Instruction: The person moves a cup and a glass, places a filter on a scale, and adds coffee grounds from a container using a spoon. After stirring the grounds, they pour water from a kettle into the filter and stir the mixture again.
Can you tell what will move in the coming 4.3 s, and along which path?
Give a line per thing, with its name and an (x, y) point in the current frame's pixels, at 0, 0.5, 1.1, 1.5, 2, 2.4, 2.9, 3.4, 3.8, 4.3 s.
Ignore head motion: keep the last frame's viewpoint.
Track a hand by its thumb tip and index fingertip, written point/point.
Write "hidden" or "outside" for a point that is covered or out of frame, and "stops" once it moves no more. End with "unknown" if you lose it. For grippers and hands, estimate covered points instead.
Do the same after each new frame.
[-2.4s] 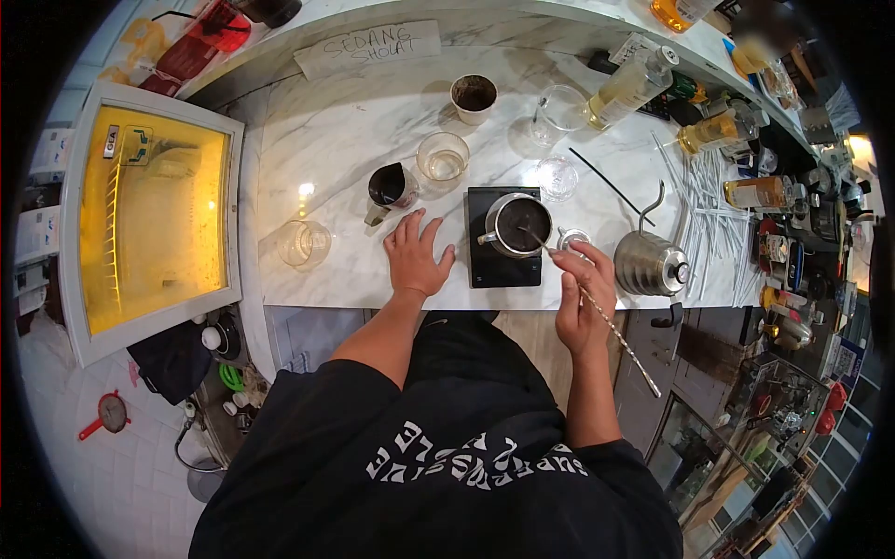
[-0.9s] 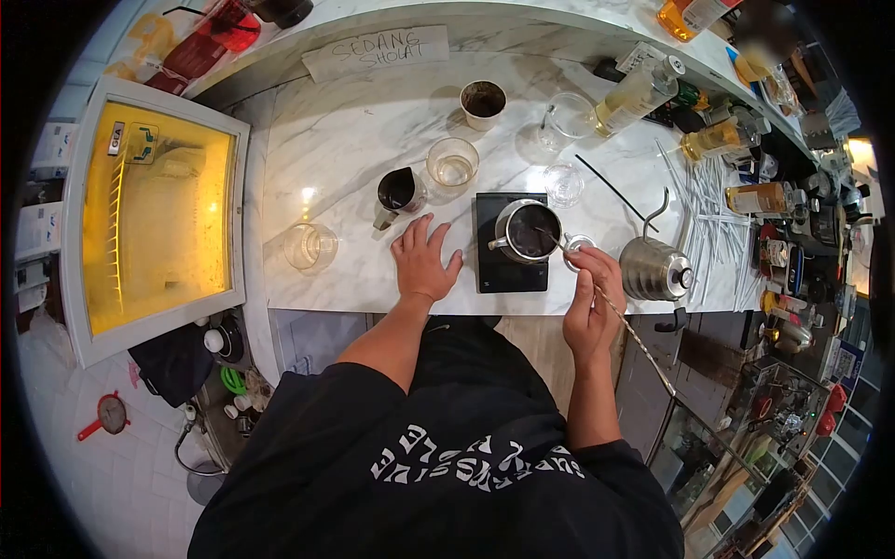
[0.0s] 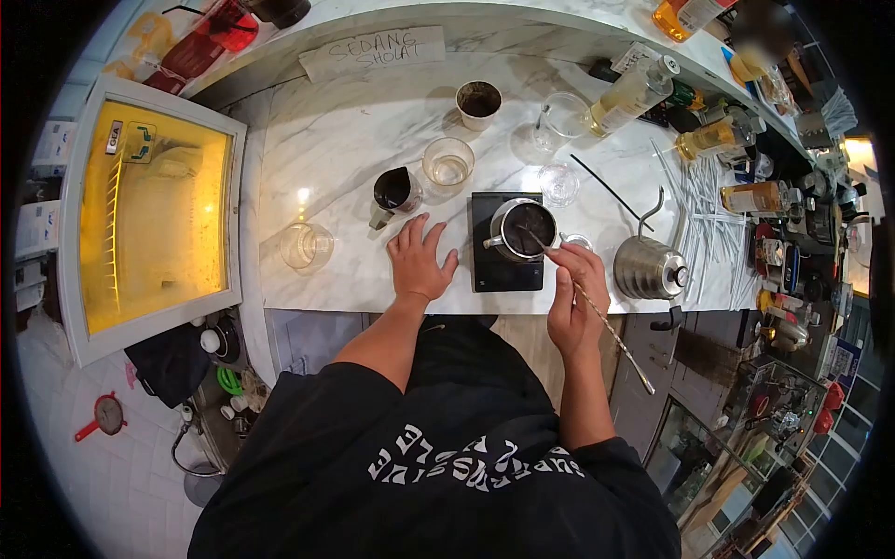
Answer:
long twisted metal bar spoon: (594, 305) (604, 301) (601, 303) (607, 301) (605, 297) (602, 300) (609, 293) (611, 304) (611, 303) (598, 301)

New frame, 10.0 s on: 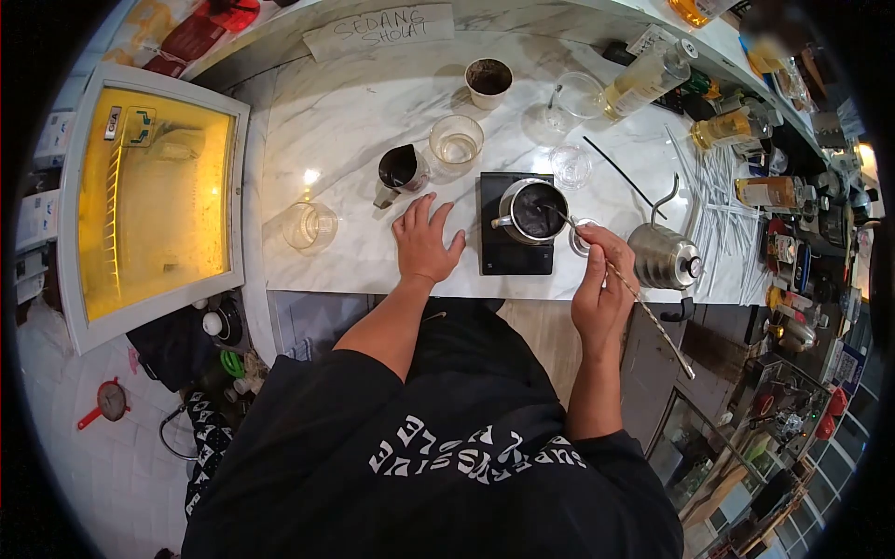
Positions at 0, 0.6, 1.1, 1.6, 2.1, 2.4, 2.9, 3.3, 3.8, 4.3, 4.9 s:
long twisted metal bar spoon: (626, 285) (618, 293) (633, 318) (623, 311) (620, 303) (626, 306) (629, 305) (621, 294) (618, 283) stops
right hand: (597, 247)/(583, 234) (582, 252)/(574, 241) (614, 285)/(603, 268) (603, 280)/(592, 264) (598, 269)/(586, 255) (604, 273)/(593, 260) (609, 273)/(597, 256) (589, 253)/(580, 242) (584, 245)/(574, 233) stops

